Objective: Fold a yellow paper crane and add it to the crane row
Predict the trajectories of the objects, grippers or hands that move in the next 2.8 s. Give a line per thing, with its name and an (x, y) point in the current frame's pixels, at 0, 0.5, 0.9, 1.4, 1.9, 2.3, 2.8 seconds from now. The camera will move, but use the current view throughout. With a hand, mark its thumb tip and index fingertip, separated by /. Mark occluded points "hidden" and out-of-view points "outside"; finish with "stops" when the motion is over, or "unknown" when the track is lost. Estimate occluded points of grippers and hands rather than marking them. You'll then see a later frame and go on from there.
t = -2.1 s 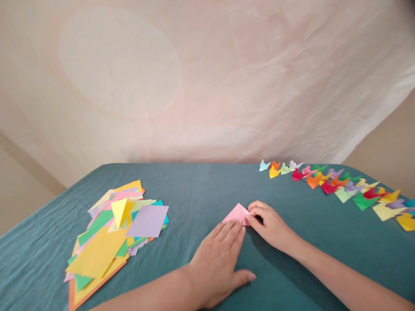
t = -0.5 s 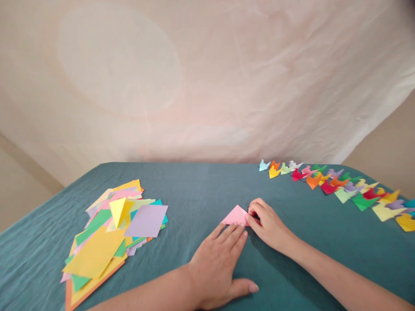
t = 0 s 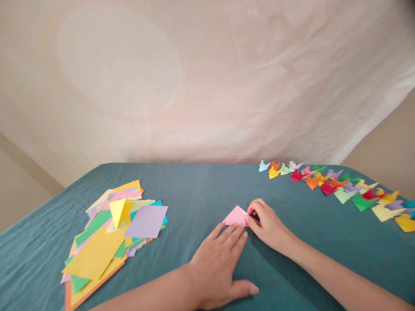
right hand: (251, 217)/(250, 217) (250, 216)/(249, 217) (250, 217)/(248, 215) (254, 218)/(246, 216) (254, 234)/(243, 232) (262, 231)/(258, 231) (254, 234)/(245, 230)

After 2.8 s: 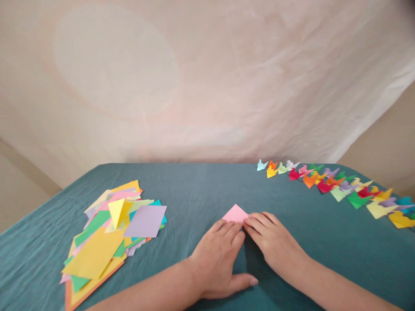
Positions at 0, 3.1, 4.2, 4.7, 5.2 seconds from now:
right hand: (251, 232)/(243, 228) (247, 221)/(241, 212) (253, 220)/(238, 214) (247, 225)/(241, 226) (247, 216)/(246, 224)

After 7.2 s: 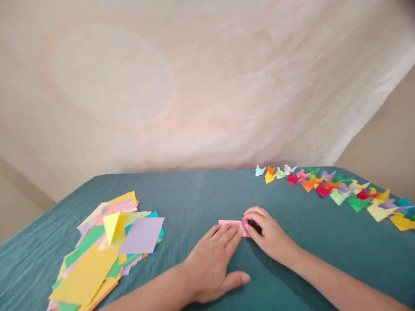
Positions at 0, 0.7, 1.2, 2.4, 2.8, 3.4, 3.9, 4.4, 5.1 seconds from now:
right hand: (248, 224)/(243, 224) (248, 229)/(242, 232) (248, 230)/(242, 233) (246, 242)/(241, 241) (252, 239)/(249, 243) (247, 243)/(238, 239) (246, 242)/(239, 239) (252, 240)/(246, 243) (249, 233)/(241, 226)

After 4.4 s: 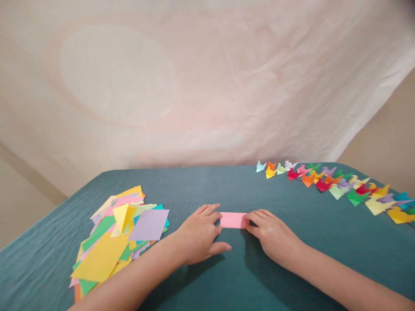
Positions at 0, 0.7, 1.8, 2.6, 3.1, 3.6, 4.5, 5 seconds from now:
left hand: (231, 251)/(222, 234) (228, 235)/(224, 231) (226, 225)/(231, 227) (226, 229)/(232, 230) (222, 224)/(229, 222) (224, 217)/(223, 225) (246, 261)/(242, 222) unknown
right hand: (251, 230)/(246, 232) (248, 223)/(241, 216) (246, 238)/(239, 228) (253, 225)/(237, 218) (253, 222)/(238, 216) (247, 218)/(247, 226) (246, 214)/(249, 222) (246, 217)/(240, 210)

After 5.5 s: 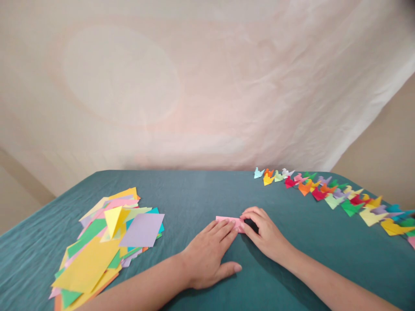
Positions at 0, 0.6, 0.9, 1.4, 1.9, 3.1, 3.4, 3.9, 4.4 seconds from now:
right hand: (245, 224)/(241, 222) (246, 224)/(242, 221) (246, 224)/(243, 221) (246, 224)/(243, 221) (246, 224)/(243, 221) (243, 229)/(236, 226) (243, 228)/(236, 226) (242, 232)/(232, 230) (238, 239)/(228, 231)

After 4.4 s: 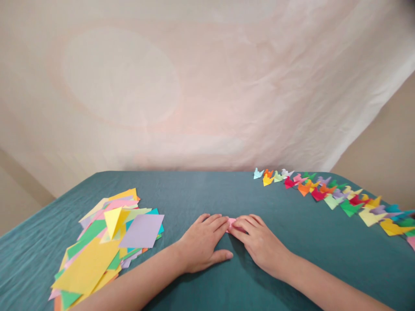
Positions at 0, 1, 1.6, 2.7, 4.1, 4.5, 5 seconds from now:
left hand: (234, 257)/(234, 225) (233, 256)/(234, 225) (234, 256)/(233, 226) (233, 256)/(235, 233) (226, 248)/(219, 237) (229, 254)/(221, 237) (233, 254)/(229, 235)
right hand: (238, 240)/(228, 231) (245, 237)/(239, 237) (248, 235)/(238, 233) (241, 236)/(234, 232) stops

